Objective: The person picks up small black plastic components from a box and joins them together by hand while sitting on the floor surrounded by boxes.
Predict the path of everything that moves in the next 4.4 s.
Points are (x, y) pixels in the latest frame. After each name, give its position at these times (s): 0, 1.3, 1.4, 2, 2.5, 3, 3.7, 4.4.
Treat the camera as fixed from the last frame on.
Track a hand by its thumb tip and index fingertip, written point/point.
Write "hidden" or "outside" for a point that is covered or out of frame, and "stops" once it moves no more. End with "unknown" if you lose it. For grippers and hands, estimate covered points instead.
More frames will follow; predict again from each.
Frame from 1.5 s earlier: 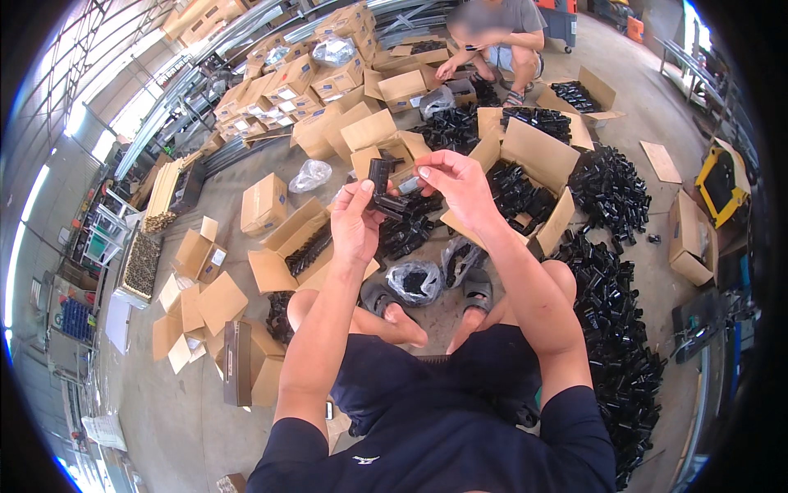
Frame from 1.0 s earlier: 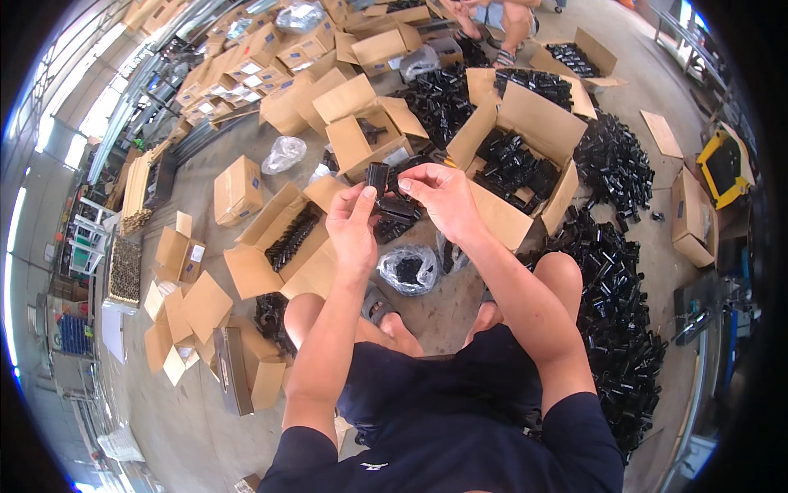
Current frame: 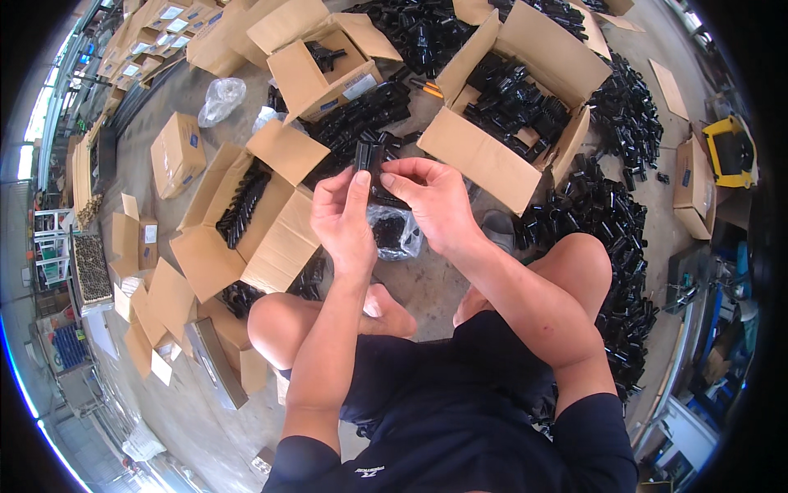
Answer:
black T-shaped pipe joint: (372, 170) (389, 178) (390, 176) (391, 178) (391, 178) (389, 178) (392, 175) (396, 175)
left hand: (362, 177)/(355, 172) (381, 181)/(375, 178) (380, 181)/(374, 177) (381, 184)/(375, 179) (379, 183)/(375, 180) (377, 182)/(374, 178) (382, 184)/(375, 179) (385, 182)/(379, 177)
right hand: (386, 173)/(384, 173) (402, 183)/(404, 184) (402, 183)/(403, 184) (405, 181)/(407, 184) stops

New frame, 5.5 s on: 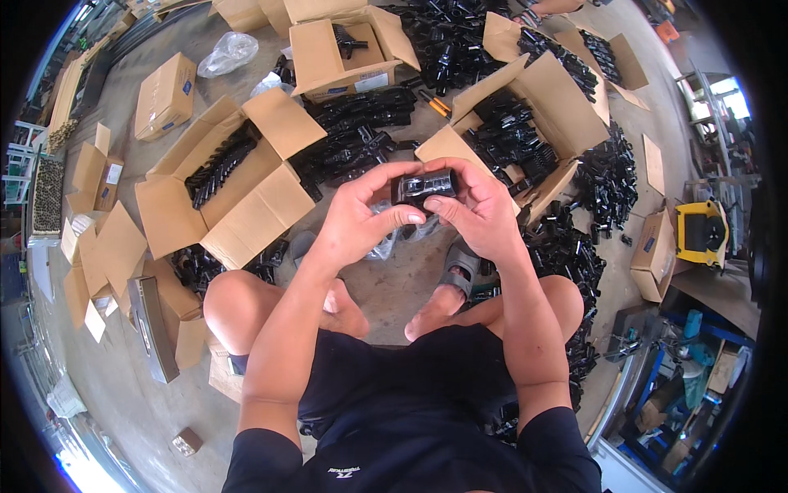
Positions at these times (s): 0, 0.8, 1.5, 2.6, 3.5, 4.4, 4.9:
black T-shaped pipe joint: (425, 190) (427, 190) (358, 152) (370, 168) (399, 179) (408, 189) (397, 186)
left hand: (416, 205)/(412, 169) (421, 206)/(421, 179) (368, 168)/(355, 147) (374, 181)/(353, 157) (396, 194)/(386, 170) (399, 201)/(394, 173) (383, 181)/(382, 167)
right hand: (428, 203)/(427, 170) (429, 192)/(425, 169) (385, 192)/(386, 192) (442, 156)/(442, 146) (414, 195)/(404, 180) (421, 188)/(418, 157) (430, 149)/(425, 144)

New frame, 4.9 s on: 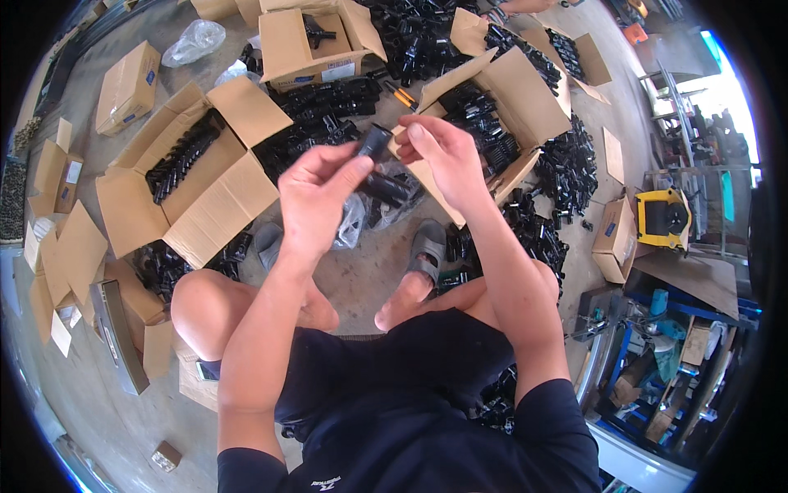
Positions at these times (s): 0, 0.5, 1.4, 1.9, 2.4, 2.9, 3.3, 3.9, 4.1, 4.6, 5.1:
black T-shaped pipe joint: (377, 166) (338, 139) (339, 135) (368, 135) (388, 133) (391, 133) (390, 134) stops
left hand: (363, 162)/(362, 148) (311, 135)/(321, 128) (319, 132)/(326, 126) (345, 129)/(350, 125) (373, 136)/(370, 125) (381, 136)/(375, 125) (385, 139)/(378, 128) (372, 141)/(370, 129) (372, 142)/(369, 131) (369, 141)/(367, 130) (379, 144)/(374, 133)
right hand: (408, 132)/(401, 128) (384, 200)/(388, 193) (386, 209)/(386, 205) (428, 133)/(424, 127) (408, 136)/(407, 129) (402, 136)/(398, 133) (400, 145)/(398, 146) stops

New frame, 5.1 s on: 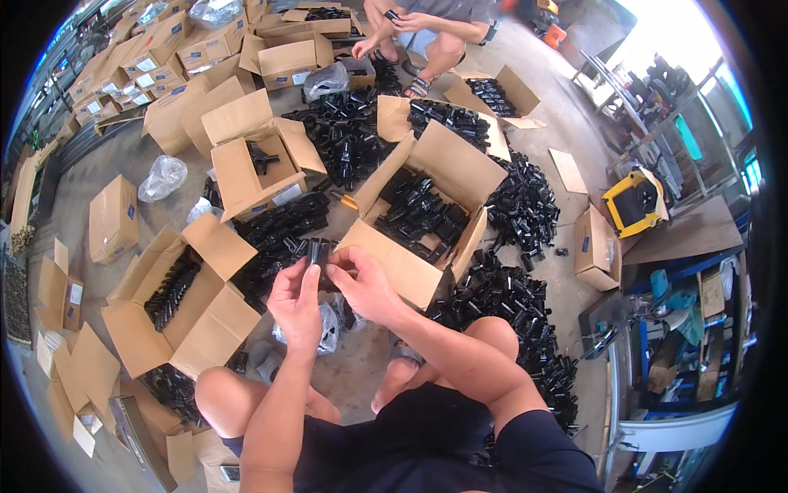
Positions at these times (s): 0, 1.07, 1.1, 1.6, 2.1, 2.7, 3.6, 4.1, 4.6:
black T-shaped pipe joint: (320, 261) (319, 262) (319, 261) (320, 261) (323, 257) (327, 258) (329, 261) (323, 259) (365, 256)
left hand: (313, 270)/(308, 260) (312, 271)/(306, 262) (312, 271)/(306, 262) (317, 270)/(311, 262) (317, 270)/(311, 260) (320, 269)/(315, 259) (320, 270)/(316, 259) (315, 268)/(310, 258) (298, 263)/(303, 252)
right hand: (329, 267)/(330, 265) (328, 268)/(328, 266) (328, 267)/(328, 266) (332, 268)/(333, 266) (333, 265)/(333, 263) (337, 266)/(338, 265) (336, 267)/(338, 267) (337, 267)/(337, 257) (380, 272)/(381, 259)

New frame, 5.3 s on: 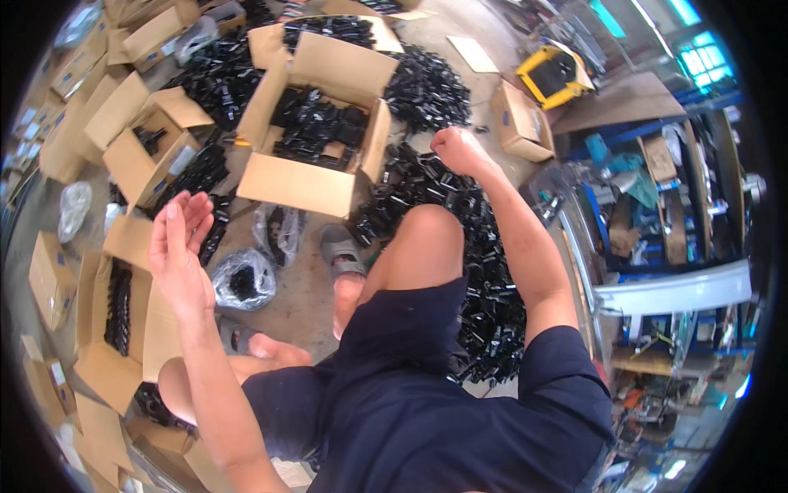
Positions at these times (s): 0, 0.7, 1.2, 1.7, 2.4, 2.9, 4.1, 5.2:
black pipe joint half: hidden hidden hidden hidden hidden (245, 223) (236, 239) (228, 210)
black pipe joint half: hidden hidden hidden hidden hidden hidden (96, 278) (224, 237)
left hand: (169, 207)/(185, 193) (266, 212)/(274, 209) (268, 202)/(274, 201) (257, 183)/(261, 192) (239, 182)/(239, 188) (109, 246)/(117, 254) (93, 273)/(90, 271) (206, 221)/(220, 210)
right hand: (440, 150)/(435, 151) (311, 256)/(313, 247) (245, 223)/(246, 208) (266, 194)/(262, 179) (238, 214)/(241, 209) (243, 231)/(230, 221) (232, 241)/(223, 231) (233, 207)/(227, 190)

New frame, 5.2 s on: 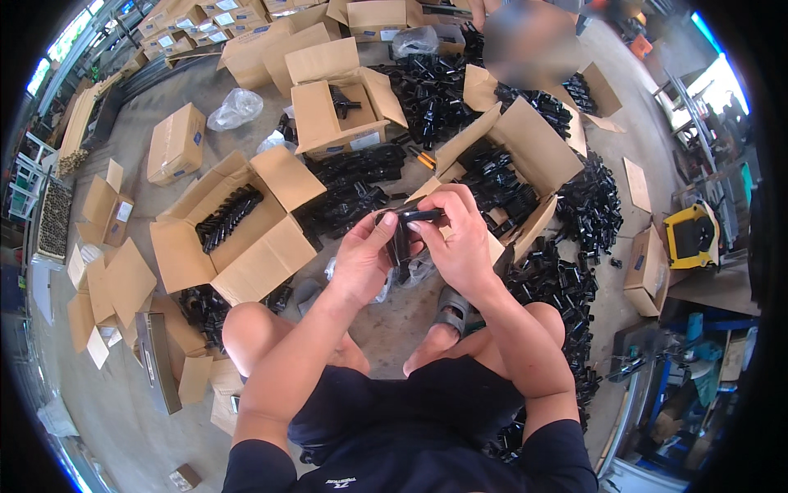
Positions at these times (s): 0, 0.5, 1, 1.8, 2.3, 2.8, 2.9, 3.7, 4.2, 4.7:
black pipe joint half: (416, 219) (407, 209) (406, 212) (409, 218) (406, 216) (398, 214) (386, 212) (382, 211) (388, 212) (370, 192)
black pipe joint half: (395, 237) (403, 221) (405, 220) (411, 228) (407, 225) (397, 223) (386, 221) (379, 215) (385, 215) (372, 198)
left hand: (390, 215)/(403, 212) (394, 220)/(393, 204) (395, 226)/(395, 206) (401, 234)/(402, 213) (401, 235)/(401, 214) (392, 229)/(391, 208) (383, 226)/(382, 207) (374, 214)/(377, 201) (375, 217)/(383, 203) (370, 208)/(357, 187)
right hand: (421, 220)/(425, 203) (414, 215)/(417, 188) (409, 225)/(413, 192) (412, 231)/(412, 205) (412, 227)/(409, 202) (412, 219)/(404, 196) (409, 219)/(400, 197) (389, 250)/(391, 230) (391, 245)/(393, 228) (416, 246)/(421, 246)

